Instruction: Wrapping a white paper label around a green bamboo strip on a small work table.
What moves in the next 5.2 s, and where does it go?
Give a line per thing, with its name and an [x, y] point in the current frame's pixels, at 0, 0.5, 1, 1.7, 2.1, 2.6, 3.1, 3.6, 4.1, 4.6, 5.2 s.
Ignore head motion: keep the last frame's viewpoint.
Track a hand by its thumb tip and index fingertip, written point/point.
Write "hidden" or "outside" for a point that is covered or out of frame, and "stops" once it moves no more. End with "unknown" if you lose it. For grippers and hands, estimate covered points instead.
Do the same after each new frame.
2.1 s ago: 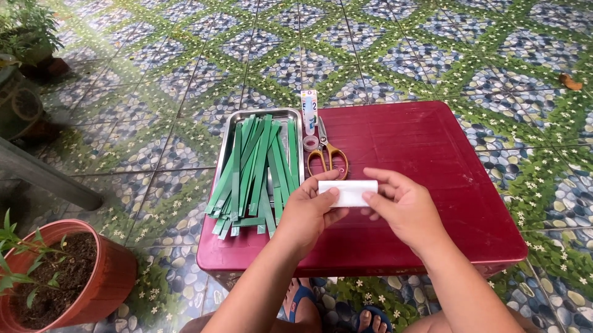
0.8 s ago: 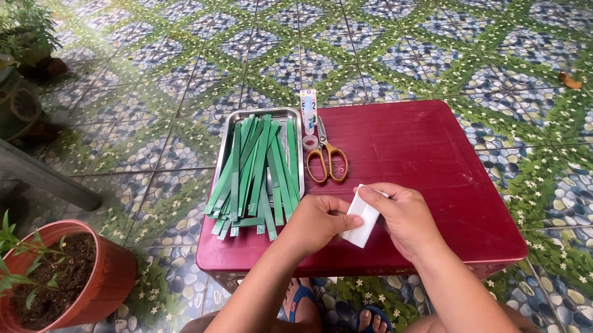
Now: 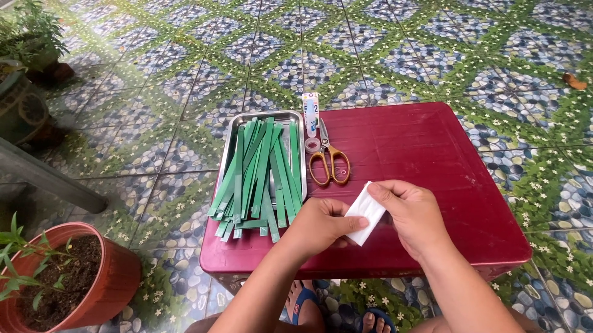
folded white paper: [365, 214] [369, 209] [389, 194] [389, 195] [390, 195] [383, 201] [390, 197] [419, 186] [369, 211] [406, 191] [401, 195]
green bamboo strip: [239, 174] [239, 174] [239, 174] [240, 167] [237, 163] [385, 169] [387, 190] [375, 189] [396, 192] [383, 188] [384, 189]
left hand: [368, 224]/[360, 225] [372, 224]/[365, 225] [296, 181]/[275, 171] [246, 192]/[232, 187] [236, 185]/[233, 181] [341, 204]/[347, 208] [336, 203]/[334, 210] [322, 199]/[320, 208] [345, 207]/[342, 215] [329, 199]/[326, 208] [329, 201]/[326, 212]
right hand: [372, 183]/[369, 187] [358, 196]/[358, 198] [381, 178]/[383, 180] [382, 180]/[384, 183] [383, 180]/[384, 184] [371, 196]/[370, 196] [374, 186]/[381, 198] [403, 165]/[411, 177] [354, 197]/[363, 209] [392, 176]/[398, 186] [385, 179]/[393, 188]

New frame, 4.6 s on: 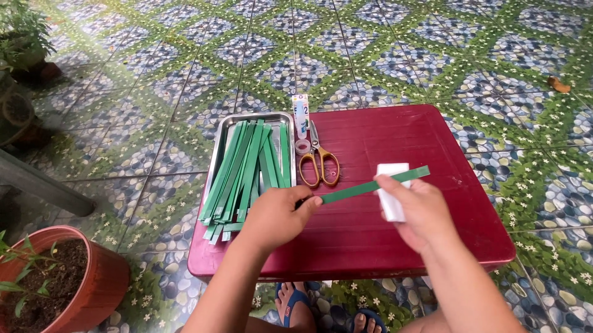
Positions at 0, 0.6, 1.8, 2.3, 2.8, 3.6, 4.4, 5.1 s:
folded white paper: [393, 191] [387, 195] [404, 187] [359, 211] [380, 198] [372, 203] [360, 209] [400, 190]
green bamboo strip: [366, 188] [366, 190] [359, 186] [378, 193] [372, 188] [371, 192] [385, 184] [360, 186]
left hand: [316, 200]/[314, 209] [316, 201]/[314, 212] [310, 195]/[308, 207] [329, 207]/[327, 216] [321, 202]/[320, 212] [321, 204]/[320, 213] [325, 206]/[325, 210] [307, 202]/[309, 209]
right hand: [379, 176]/[385, 186] [371, 179]/[380, 188] [388, 170]/[394, 176] [342, 199]/[350, 205] [367, 185]/[373, 191] [355, 191]/[364, 197] [346, 192]/[355, 205] [392, 172]/[396, 177]

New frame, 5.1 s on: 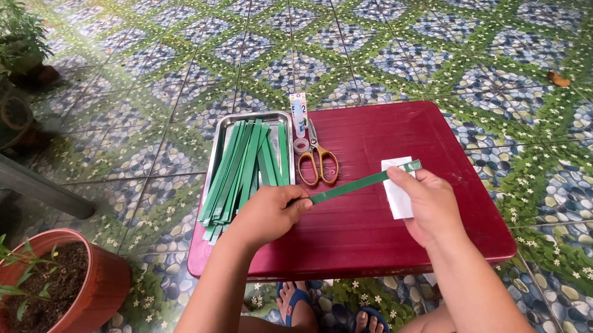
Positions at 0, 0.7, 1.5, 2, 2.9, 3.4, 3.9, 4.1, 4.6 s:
folded white paper: [399, 188] [353, 213] [394, 190] [355, 212] [395, 189] [368, 204] [360, 209] [380, 198] [378, 198]
green bamboo strip: [359, 184] [382, 187] [357, 186] [378, 189] [358, 184] [375, 186] [380, 186] [370, 186] [358, 162]
left hand: [306, 201]/[308, 208] [326, 208]/[330, 216] [305, 202]/[308, 210] [322, 208]/[325, 216] [306, 200]/[309, 208] [320, 208]/[322, 214] [322, 206]/[325, 214] [316, 203]/[318, 212] [311, 195]/[316, 203]
right hand: [391, 170]/[396, 175] [343, 204]/[349, 209] [385, 174]/[391, 178] [343, 200]/[350, 204] [385, 173]/[393, 178] [357, 190]/[364, 196] [349, 197]/[353, 200] [369, 183]/[376, 189] [363, 181]/[369, 186]

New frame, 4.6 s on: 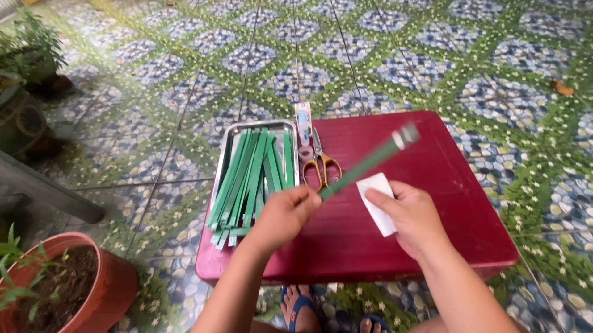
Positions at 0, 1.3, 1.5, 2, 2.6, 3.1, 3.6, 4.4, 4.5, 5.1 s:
folded white paper: [379, 203] [375, 204] [402, 191] [409, 189] [367, 209] [386, 200] [396, 194] [392, 196] [402, 193] [369, 210]
green bamboo strip: [359, 168] [316, 198] [349, 180] [366, 185] [383, 187] [379, 187] [368, 188] [368, 189] [362, 190] [375, 193]
left hand: [315, 200]/[320, 207] [333, 188]/[334, 191] [296, 172]/[297, 178] [308, 204]/[307, 198] [331, 213]/[335, 216] [326, 210]/[328, 215] [317, 210]/[317, 218] [313, 209]/[315, 217] [309, 209]/[311, 216] [323, 213]/[323, 220]
right hand: [365, 187]/[371, 191] [365, 185]/[368, 193] [396, 173]/[398, 180] [400, 170]/[406, 180] [355, 195]/[365, 204] [372, 182]/[382, 193] [385, 175]/[393, 186] [380, 178]/[389, 189] [387, 173]/[396, 183] [355, 193]/[364, 202]

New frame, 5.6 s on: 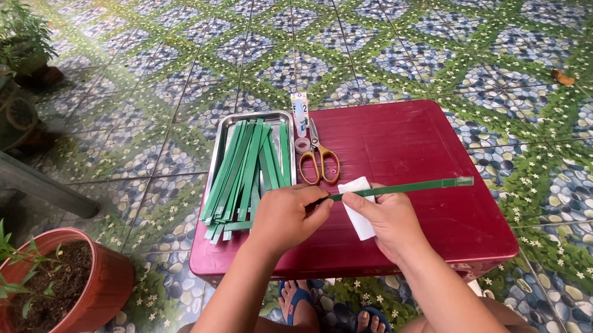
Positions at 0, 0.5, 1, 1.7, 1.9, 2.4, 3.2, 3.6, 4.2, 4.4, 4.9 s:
folded white paper: [360, 208] [402, 185] [352, 215] [404, 185] [405, 183] [404, 186] [377, 198] [399, 186] [355, 213] [364, 205] [402, 185]
green bamboo strip: [391, 190] [356, 181] [385, 193] [359, 184] [366, 181] [361, 185] [374, 182] [360, 186] [377, 186] [376, 182] [361, 183]
left hand: [329, 201]/[326, 202] [299, 198]/[303, 202] [329, 208]/[328, 213] [313, 205]/[309, 200] [314, 202]/[321, 194] [312, 213]/[317, 231] [322, 212]/[326, 231] [311, 212]/[312, 230] [331, 214]/[328, 233] [326, 210]/[324, 225] [306, 202]/[310, 216]
right hand: [344, 192]/[348, 192] [392, 168]/[397, 175] [337, 200]/[345, 206] [393, 165]/[402, 174] [398, 160]/[404, 172] [396, 161]/[397, 170] [363, 180]/[372, 187] [392, 165]/[395, 173] [341, 196]/[348, 203] [352, 188]/[359, 195] [398, 163]/[400, 171]

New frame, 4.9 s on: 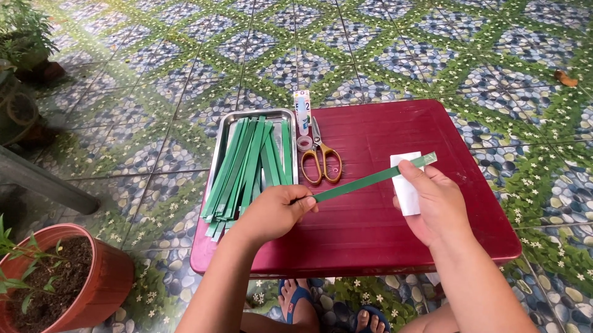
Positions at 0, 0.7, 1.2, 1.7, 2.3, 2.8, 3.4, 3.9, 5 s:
folded white paper: [407, 184] [364, 207] [408, 184] [362, 214] [403, 190] hidden hidden [441, 225] hidden
green bamboo strip: [365, 181] [388, 181] [370, 169] [382, 168] [364, 177] [373, 171] [381, 182] [387, 178] [399, 172]
left hand: [309, 200]/[313, 214] [334, 206]/[338, 217] [319, 193]/[322, 207] [328, 197]/[329, 214] [311, 201]/[315, 214] [322, 196]/[326, 206] [322, 201]/[327, 213] [322, 192]/[326, 185] [333, 223]/[328, 199]
right hand: [403, 162]/[404, 170] [352, 190]/[359, 196] [398, 163]/[400, 169] [346, 191]/[350, 195] [385, 175]/[393, 177] [369, 191]/[368, 177] [366, 187]/[366, 189] [363, 187]/[360, 179] [404, 167]/[388, 160]

